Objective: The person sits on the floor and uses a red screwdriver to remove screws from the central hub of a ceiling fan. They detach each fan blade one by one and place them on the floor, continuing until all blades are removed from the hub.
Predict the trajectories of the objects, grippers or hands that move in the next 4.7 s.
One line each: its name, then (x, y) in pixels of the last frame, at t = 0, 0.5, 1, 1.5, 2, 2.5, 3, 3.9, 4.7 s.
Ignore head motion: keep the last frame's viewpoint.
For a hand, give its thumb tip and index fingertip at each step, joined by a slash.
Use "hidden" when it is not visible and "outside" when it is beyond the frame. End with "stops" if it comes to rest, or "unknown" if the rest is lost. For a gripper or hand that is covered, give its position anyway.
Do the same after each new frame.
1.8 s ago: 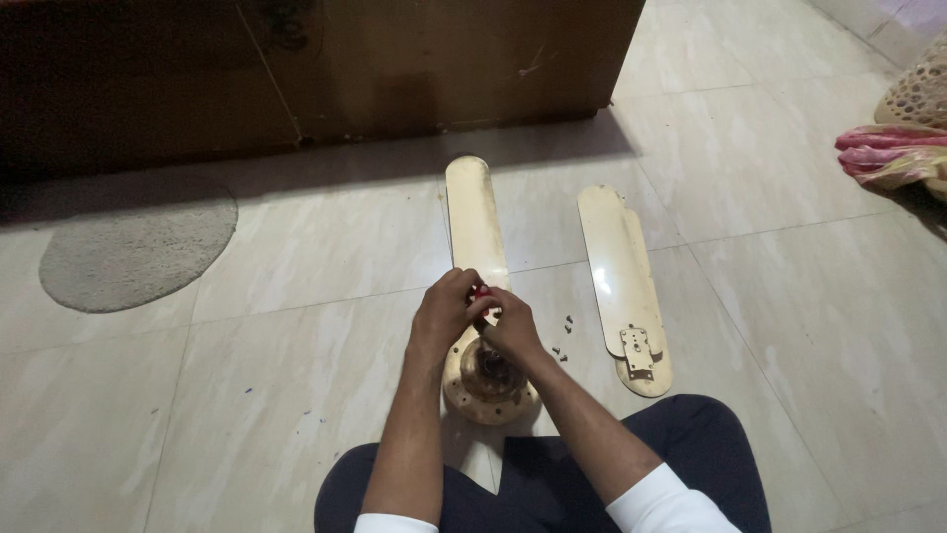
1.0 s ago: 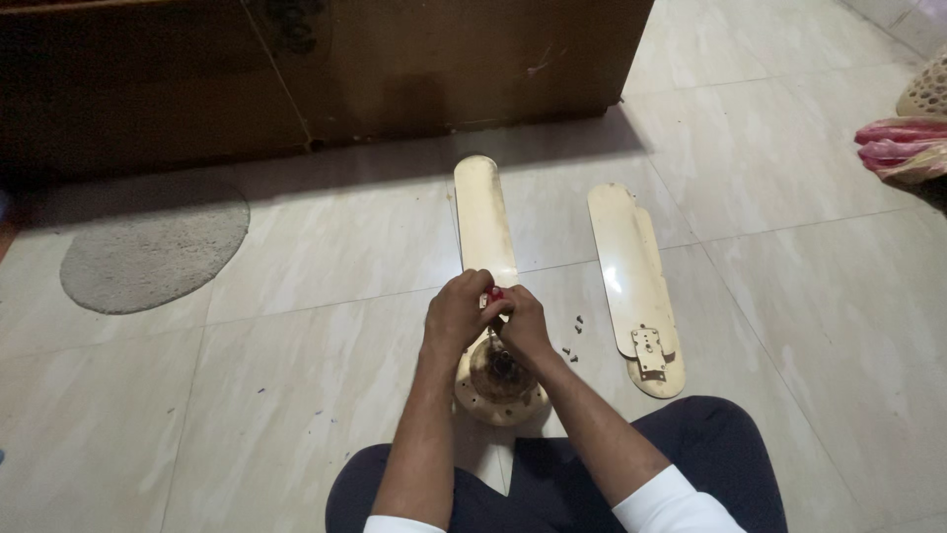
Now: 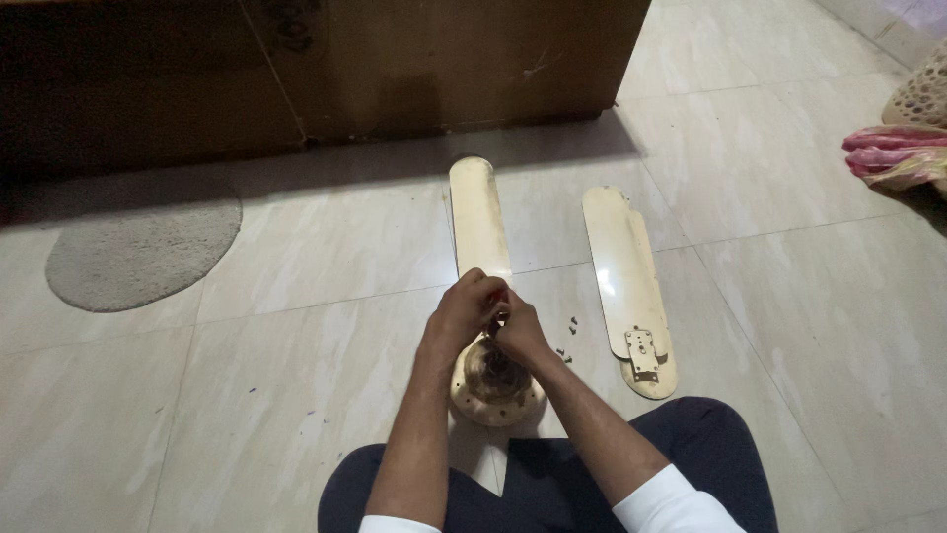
left hand: (500, 307)/(504, 288) (495, 307)/(511, 283) (497, 308)/(500, 287) (504, 296)/(476, 294) (488, 320)/(507, 292) (495, 292)/(470, 293) (493, 302)/(501, 282) (490, 303)/(500, 278) (500, 302)/(501, 289)
right hand: (487, 321)/(491, 294) (485, 322)/(494, 295) (492, 320)/(489, 302) (483, 317)/(485, 305) (486, 337)/(488, 321) (479, 316)/(478, 306) (490, 328)/(481, 317) (482, 332)/(484, 322) (486, 321)/(490, 325)

